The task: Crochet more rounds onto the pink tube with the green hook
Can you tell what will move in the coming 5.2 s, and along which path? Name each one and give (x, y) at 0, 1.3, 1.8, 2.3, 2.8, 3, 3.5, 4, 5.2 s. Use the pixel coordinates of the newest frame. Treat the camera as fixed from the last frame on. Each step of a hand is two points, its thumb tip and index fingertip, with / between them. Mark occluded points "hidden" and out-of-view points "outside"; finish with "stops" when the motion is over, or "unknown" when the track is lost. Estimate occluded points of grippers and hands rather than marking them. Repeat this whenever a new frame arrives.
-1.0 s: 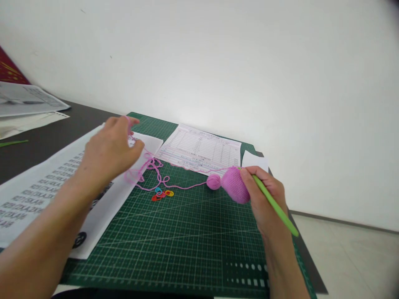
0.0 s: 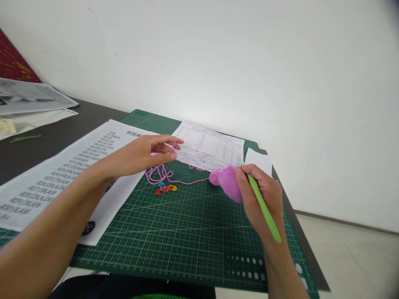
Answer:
pink crocheted tube: (231, 184) (205, 197) (201, 190) (215, 187) (210, 190) (216, 187) (213, 195) (217, 192) (217, 200)
green crochet hook: (262, 205) (234, 209) (250, 202) (251, 204) (246, 207) (249, 205) (247, 209) (256, 210) (259, 206)
loose pink yarn strand: (158, 172) (157, 159) (161, 148) (163, 156) (159, 160) (161, 156) (160, 158) (159, 160) (162, 157)
left hand: (175, 150)/(181, 145) (203, 180)/(199, 195) (195, 162)/(191, 180) (152, 124)/(151, 127) (128, 123)/(126, 110) (137, 125)/(127, 112) unknown
right hand: (237, 170)/(235, 181) (208, 188)/(208, 196) (216, 190)/(218, 198) (221, 183)/(224, 196) (218, 188)/(219, 198) (223, 184)/(221, 194) (219, 191)/(221, 202) (221, 190)/(224, 199) (226, 188)/(230, 201)

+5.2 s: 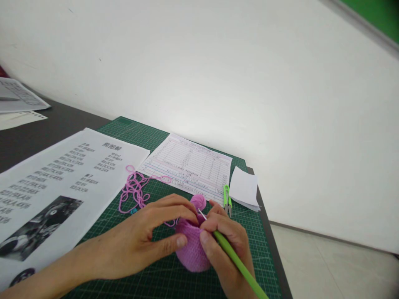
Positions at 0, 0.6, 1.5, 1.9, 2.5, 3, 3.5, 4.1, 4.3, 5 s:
pink crocheted tube: (192, 247) (185, 247) (173, 263) (172, 257) (174, 250) (170, 248) (166, 254) (189, 240) (190, 240) (188, 251)
green crochet hook: (236, 260) (226, 258) (213, 261) (228, 255) (259, 243) (230, 255) (230, 260) (240, 261) (238, 259) (228, 259)
left hand: (187, 236)/(201, 229) (185, 225)/(182, 242) (186, 219)/(181, 243) (185, 215)/(178, 236) (185, 211)/(177, 233) (181, 203)/(179, 222) (179, 203)/(176, 220) (120, 155)/(122, 157) (115, 154)/(117, 156) (190, 245)/(191, 250)
right hand: (203, 231)/(206, 250) (199, 232)/(195, 243) (191, 241)/(188, 247) (196, 234)/(194, 244) (240, 206)/(232, 213) (190, 241)/(191, 233) (190, 248)/(193, 256) (202, 231)/(205, 245) (204, 230)/(207, 244) (199, 233)/(199, 246)

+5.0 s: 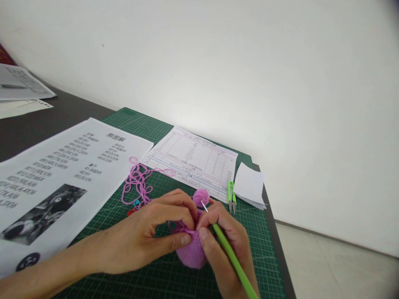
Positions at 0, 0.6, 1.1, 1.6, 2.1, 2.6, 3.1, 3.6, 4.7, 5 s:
pink crocheted tube: (190, 247) (187, 240) (189, 239) (188, 245) (191, 242) (192, 236) (195, 231) (196, 233) (191, 230) (193, 241)
green crochet hook: (232, 257) (231, 257) (254, 249) (242, 252) (239, 249) (234, 239) (239, 241) (242, 241) (233, 251) (256, 277)
left hand: (192, 240)/(193, 246) (194, 225)/(185, 242) (193, 226)/(185, 241) (192, 221)/(182, 238) (191, 215)/(193, 230) (187, 206)/(196, 207) (179, 186)/(186, 190) (189, 205)/(193, 194) (194, 217)/(190, 227) (194, 226)/(189, 237)
right hand: (201, 229)/(202, 242) (197, 230)/(198, 244) (218, 212)/(216, 223) (206, 227)/(200, 233) (204, 227)/(203, 236) (200, 222)/(203, 230) (203, 216)/(206, 226) (204, 216)/(202, 220) (199, 219)/(198, 226) (223, 215)/(199, 223)

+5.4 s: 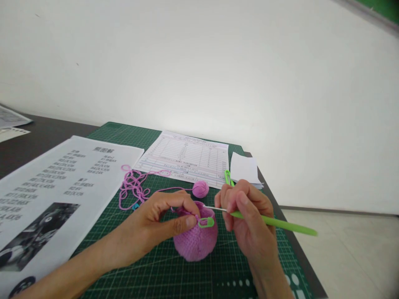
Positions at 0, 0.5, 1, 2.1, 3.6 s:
pink crocheted tube: (196, 235) (197, 243) (197, 242) (196, 243) (198, 234)
green crochet hook: (265, 220) (260, 224) (259, 222) (247, 254) (246, 240)
left hand: (200, 219)/(197, 232) (200, 229)/(198, 244) (201, 233)/(199, 246) (199, 222)/(204, 231) (197, 214)/(200, 230)
right hand: (238, 192)/(231, 218) (229, 204)/(230, 238) (226, 201)/(228, 234) (208, 228)/(200, 225) (206, 203)/(203, 221)

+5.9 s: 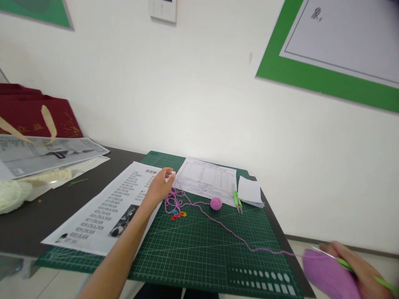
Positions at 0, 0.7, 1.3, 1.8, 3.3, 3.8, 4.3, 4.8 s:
pink crocheted tube: hidden (237, 280) (241, 290) (236, 286) (244, 259) (244, 264) (245, 285) outside
green crochet hook: hidden (272, 270) (277, 287) (275, 298) (277, 287) (281, 295) outside outside
loose pink yarn strand: (175, 200) (178, 197) (177, 198) (178, 198) (191, 192) (188, 192) (185, 198) (184, 206)
left hand: (172, 166)/(172, 162) (203, 240)/(216, 253) (223, 273)/(223, 269) (218, 249)/(223, 242) (253, 256)/(247, 228) (250, 257)/(244, 227) (254, 280)/(250, 240) outside/(255, 251)

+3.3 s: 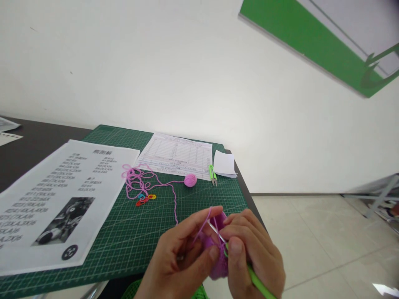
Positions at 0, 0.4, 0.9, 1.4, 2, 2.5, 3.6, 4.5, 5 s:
pink crocheted tube: (216, 249) (215, 257) (216, 288) outside outside outside outside hidden outside
green crochet hook: (251, 273) (255, 285) outside outside outside outside outside hidden hidden
loose pink yarn strand: (138, 182) (133, 183) (125, 191) (116, 204) (117, 206) (115, 209) (117, 215) stops
left hand: (226, 244)/(219, 211) (222, 249)/(217, 212) (227, 280)/(222, 228) outside/(228, 244) outside/(219, 234) outside/(217, 236) unknown
right hand: (234, 234)/(220, 249) (233, 236)/(220, 256) (236, 258)/(219, 282) (241, 278)/outside (250, 283)/outside unknown

